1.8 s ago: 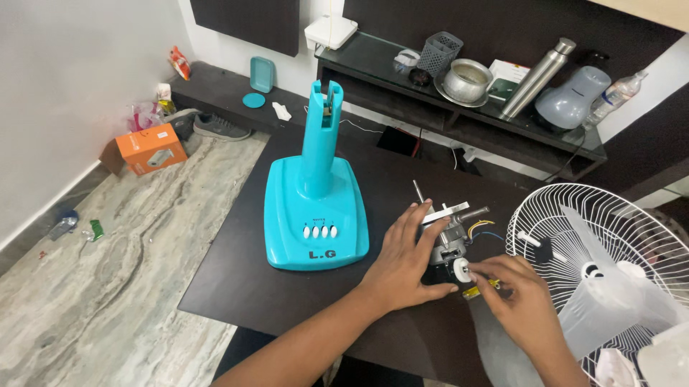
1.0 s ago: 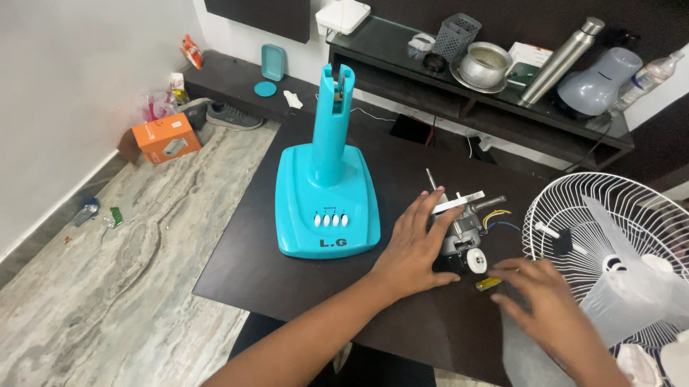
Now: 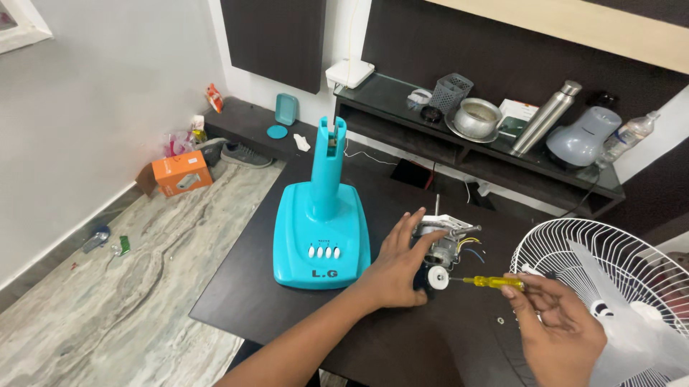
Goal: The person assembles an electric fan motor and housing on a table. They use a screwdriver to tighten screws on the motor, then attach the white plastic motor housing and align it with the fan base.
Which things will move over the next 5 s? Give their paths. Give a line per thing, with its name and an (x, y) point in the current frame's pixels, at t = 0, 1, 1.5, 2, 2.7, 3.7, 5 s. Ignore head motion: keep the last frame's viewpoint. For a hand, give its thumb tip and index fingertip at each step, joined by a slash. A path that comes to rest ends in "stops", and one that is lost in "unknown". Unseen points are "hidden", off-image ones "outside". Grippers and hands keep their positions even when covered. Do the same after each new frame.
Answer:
yellow screwdriver: (493, 282) (491, 278) (480, 285) (482, 278) (476, 277) (476, 280) (469, 276)
left hand: (424, 298)/(445, 230) (445, 296)/(443, 263) (445, 296)/(442, 265) (445, 296)/(442, 266) (446, 296)/(442, 264) (446, 297)/(442, 266) (450, 303)/(440, 228)
right hand: (513, 291)/(525, 276) (512, 286)/(521, 271) (489, 280)/(508, 287) (469, 281)/(491, 273) (471, 288)/(483, 265) (473, 287)/(479, 261) (474, 288)/(475, 272)

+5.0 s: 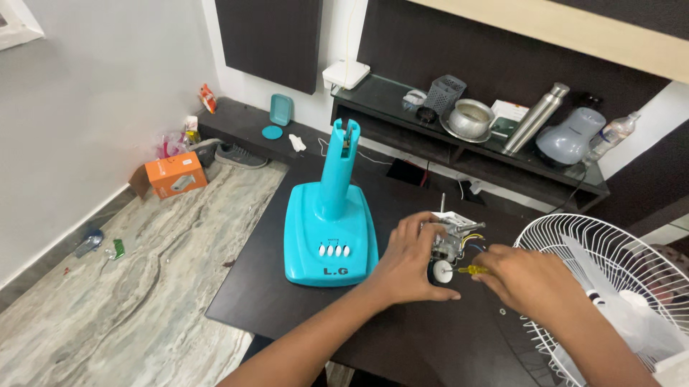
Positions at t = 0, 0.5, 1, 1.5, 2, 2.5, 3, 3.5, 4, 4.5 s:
yellow screwdriver: (474, 270) (462, 271) (470, 274) (459, 273) (464, 275) (467, 275) (634, 264) outside outside (512, 279)
left hand: (455, 296)/(443, 225) (440, 294)/(466, 213) (441, 293)/(457, 216) (436, 291)/(453, 217) (441, 291)/(461, 219) (440, 290)/(461, 217) (477, 292)/(467, 216) outside/(560, 386) outside (452, 298)/(442, 211)
right hand: (477, 281)/(477, 267) (466, 282)/(463, 267) (467, 284)/(475, 272) (465, 284)/(461, 272) (465, 282)/(462, 276) (467, 275)/(479, 289) (636, 265)/(616, 267) outside outside (509, 276)/(504, 267)

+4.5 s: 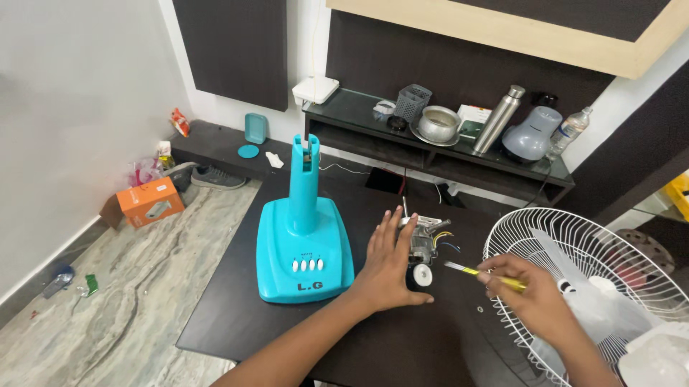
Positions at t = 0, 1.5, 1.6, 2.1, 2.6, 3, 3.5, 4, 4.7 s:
yellow screwdriver: (487, 276) (441, 278) (441, 277) (440, 277) (440, 278) (477, 292) (547, 228) (617, 232) (525, 260)
left hand: (430, 301)/(413, 215) (430, 292)/(424, 219) (431, 290)/(425, 219) (429, 287)/(423, 219) (428, 287)/(423, 221) (440, 295)/(416, 220) (469, 351)/(466, 287) outside/(514, 359) (409, 278)/(402, 228)
right hand: (483, 274)/(478, 265) (454, 288)/(440, 273) (456, 288)/(440, 273) (440, 280)/(442, 275) (443, 276)/(447, 277) (478, 295)/(473, 284) (555, 235)/(546, 227) (633, 234)/(617, 229) (501, 273)/(520, 251)

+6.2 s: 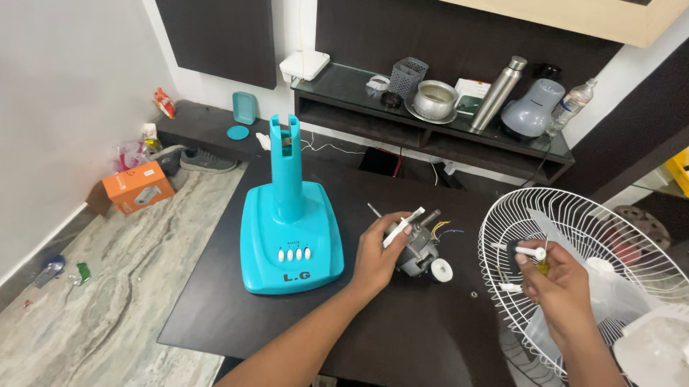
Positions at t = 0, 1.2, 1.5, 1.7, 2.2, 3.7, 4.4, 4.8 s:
metal fan motor: (415, 247) (398, 233) (414, 239) (421, 242) (442, 257) (432, 245) (417, 241) (410, 232)
yellow screwdriver: (543, 263) (484, 264) (489, 262) (496, 252) (497, 233) (477, 241) (466, 243) (497, 232)
white oscillation pin with black cover: (521, 250) (453, 255) (464, 251) (473, 241) (499, 206) (496, 223) (478, 218) (473, 211)
left hand: (405, 230)/(408, 217) (368, 217)/(412, 221) (380, 216)/(430, 229) (388, 216)/(443, 235) (411, 239)/(461, 266) (427, 292)/(399, 230) (425, 285)/(392, 215) (422, 277)/(378, 210)
right hand: (517, 261)/(519, 247) (458, 267)/(461, 236) (467, 261)/(466, 236) (480, 253)/(480, 229) (505, 210)/(511, 198) (497, 218)/(492, 218) (484, 219)/(479, 217) (483, 218)/(482, 203)

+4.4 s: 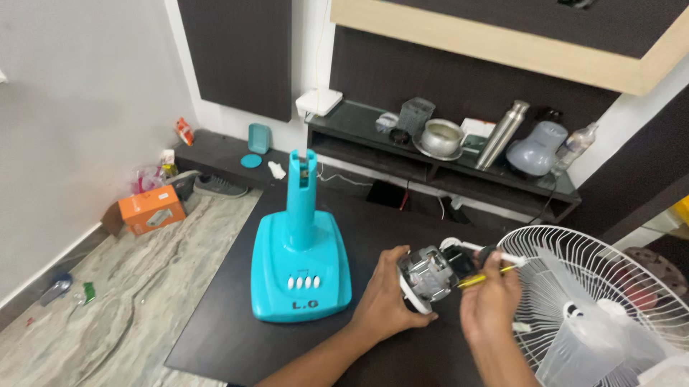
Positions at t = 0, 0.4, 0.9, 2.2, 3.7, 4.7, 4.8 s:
yellow screwdriver: (478, 278) (510, 269) (499, 261) (502, 275) hidden (497, 277) (497, 277)
white oscillation pin with black cover: (493, 255) (496, 250) (478, 257) (463, 255) (478, 271) (473, 268) (473, 268)
left hand: (436, 319)/(405, 246) (434, 311)/(391, 240) (435, 314)/(395, 242) (435, 315)/(394, 242) (437, 329)/(409, 249) stops
right hand: (496, 255)/(491, 253) (496, 254)/(494, 239) (476, 264)/(471, 245) (474, 275)/(476, 240) (471, 287)/(477, 249) (465, 282)/(468, 250) (465, 280)/(468, 249)

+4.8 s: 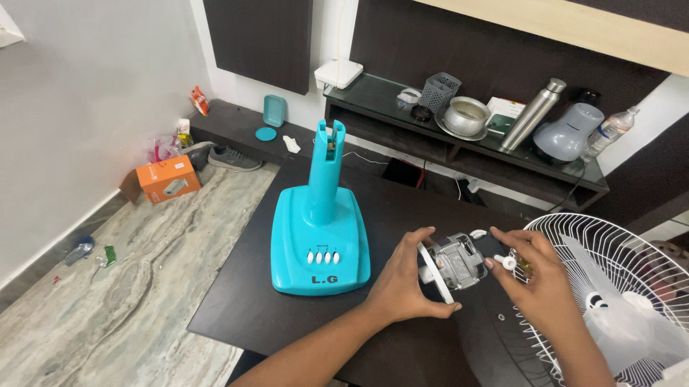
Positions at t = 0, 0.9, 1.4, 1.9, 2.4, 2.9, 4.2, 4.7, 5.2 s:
metal fan motor: (455, 263) (445, 252) (447, 263) (453, 271) (450, 277) (446, 277) (447, 277) (447, 276) (444, 268)
yellow screwdriver: (521, 262) (498, 277) (488, 281) (480, 304) (478, 303) (476, 302) (480, 303) (478, 303) (496, 294)
white oscillation pin with black cover: (496, 253) (480, 234) (485, 250) (489, 273) (486, 272) (483, 271) (483, 271) (482, 269) (478, 259)
left hand: (455, 310)/(429, 229) (455, 298)/(419, 222) (450, 306)/(431, 233) (436, 313)/(451, 240) (480, 262)/(485, 245) (479, 262)/(480, 244) (479, 266)/(481, 246) (478, 263)/(473, 244) (472, 251)/(464, 233)
right hand: (487, 264)/(492, 233) (495, 245)/(483, 231) (494, 257)/(485, 237) (495, 279)/(494, 256) (487, 276)/(484, 254) (482, 276)/(483, 253) (488, 276)/(483, 253) (487, 276)/(483, 254) (476, 281)/(484, 270)

